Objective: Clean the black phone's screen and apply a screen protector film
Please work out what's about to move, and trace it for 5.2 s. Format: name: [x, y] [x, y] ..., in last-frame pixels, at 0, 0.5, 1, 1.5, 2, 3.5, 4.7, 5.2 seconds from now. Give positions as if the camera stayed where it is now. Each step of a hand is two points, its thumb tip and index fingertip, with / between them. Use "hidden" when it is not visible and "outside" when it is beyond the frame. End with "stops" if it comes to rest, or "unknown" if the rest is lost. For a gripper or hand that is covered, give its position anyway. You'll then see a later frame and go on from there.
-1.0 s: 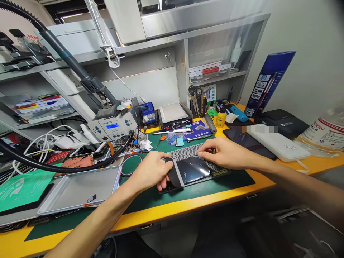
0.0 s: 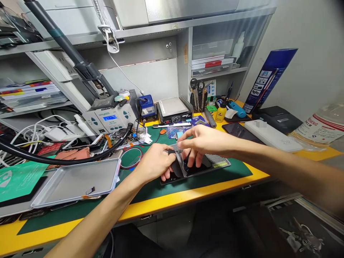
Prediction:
black squeegee card with grey felt edge: [177, 163] [177, 162] [179, 162] [180, 163] [183, 163] [193, 160] [204, 155] [213, 137]
left hand: [175, 158]/[179, 154] [175, 159]/[180, 154] [177, 157]/[181, 153] [180, 154]/[180, 152] [182, 154]/[181, 150] [192, 150]/[189, 148] [203, 146]/[200, 146] [213, 126]/[206, 124]
right hand: [175, 148]/[177, 149] [179, 150]/[177, 155] [180, 150]/[177, 152] [216, 150]/[211, 146] [229, 175]/[217, 166] [239, 190]/[228, 189] [246, 192]/[231, 193] [251, 171]/[249, 160]

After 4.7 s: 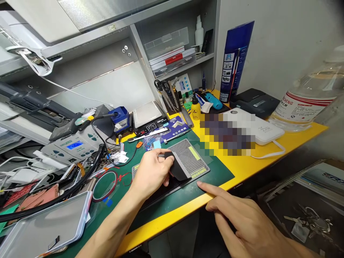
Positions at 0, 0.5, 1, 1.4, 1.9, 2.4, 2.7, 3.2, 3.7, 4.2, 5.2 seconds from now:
black squeegee card with grey felt edge: [178, 166] [175, 149] [173, 145] [186, 161] [169, 169] [168, 170] [169, 169] [167, 171] [165, 173] [166, 174] [159, 177]
clear film backing sheet: hidden hidden hidden [142, 192] [138, 191] [140, 190] [138, 191] [136, 189] [145, 182] [153, 181] hidden
left hand: [174, 157]/[174, 156] [169, 137]/[166, 134] [150, 134]/[157, 150] [111, 187]/[121, 182] [115, 194]/[131, 183] [118, 193]/[133, 184] [118, 192]/[132, 185] [125, 184]/[128, 182] [137, 168]/[137, 159] [149, 163]/[152, 165] [146, 196]/[150, 199]
right hand: [224, 207]/[208, 212] [221, 185]/[215, 172] [189, 156]/[181, 150] [187, 159]/[195, 154] [169, 173]/[179, 163] [167, 174]/[178, 165] [172, 169]/[176, 165] [169, 171]/[173, 166] [170, 171]/[174, 171] [169, 173]/[173, 172] [161, 176]/[168, 179]

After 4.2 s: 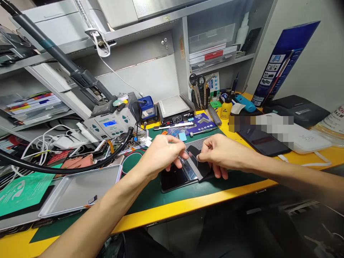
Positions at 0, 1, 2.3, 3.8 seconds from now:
black squeegee card with grey felt edge: [197, 162] [190, 164] [175, 169] [230, 140]
left hand: [185, 149]/[187, 151] [186, 175]/[189, 178] [263, 228]/[245, 191] [212, 233]/[211, 223]
right hand: [201, 162]/[206, 161] [192, 164]/[200, 167] [178, 165]/[185, 172] [228, 139]/[239, 138]

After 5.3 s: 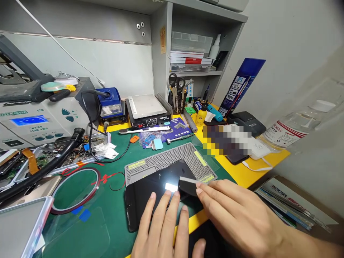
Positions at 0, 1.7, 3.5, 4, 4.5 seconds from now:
black squeegee card with grey felt edge: [190, 187] [184, 171] [181, 165] [181, 167] [177, 168]
left hand: [192, 232]/[186, 210] [202, 234]/[185, 210] [180, 209]/[185, 208] unknown
right hand: [217, 206]/[200, 196] [203, 174]/[192, 173] [201, 164]/[188, 167] [199, 165]/[186, 168] [196, 165]/[183, 170]

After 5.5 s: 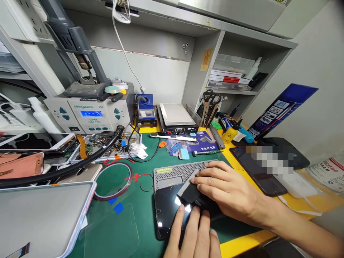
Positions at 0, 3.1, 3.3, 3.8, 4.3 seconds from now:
black squeegee card with grey felt edge: [190, 188] [212, 179] [210, 185] [215, 182] [216, 189]
right hand: [212, 190]/[199, 191] [217, 181]/[211, 174] [218, 184]/[209, 178] [222, 187]/[218, 181] [221, 189]/[220, 180]

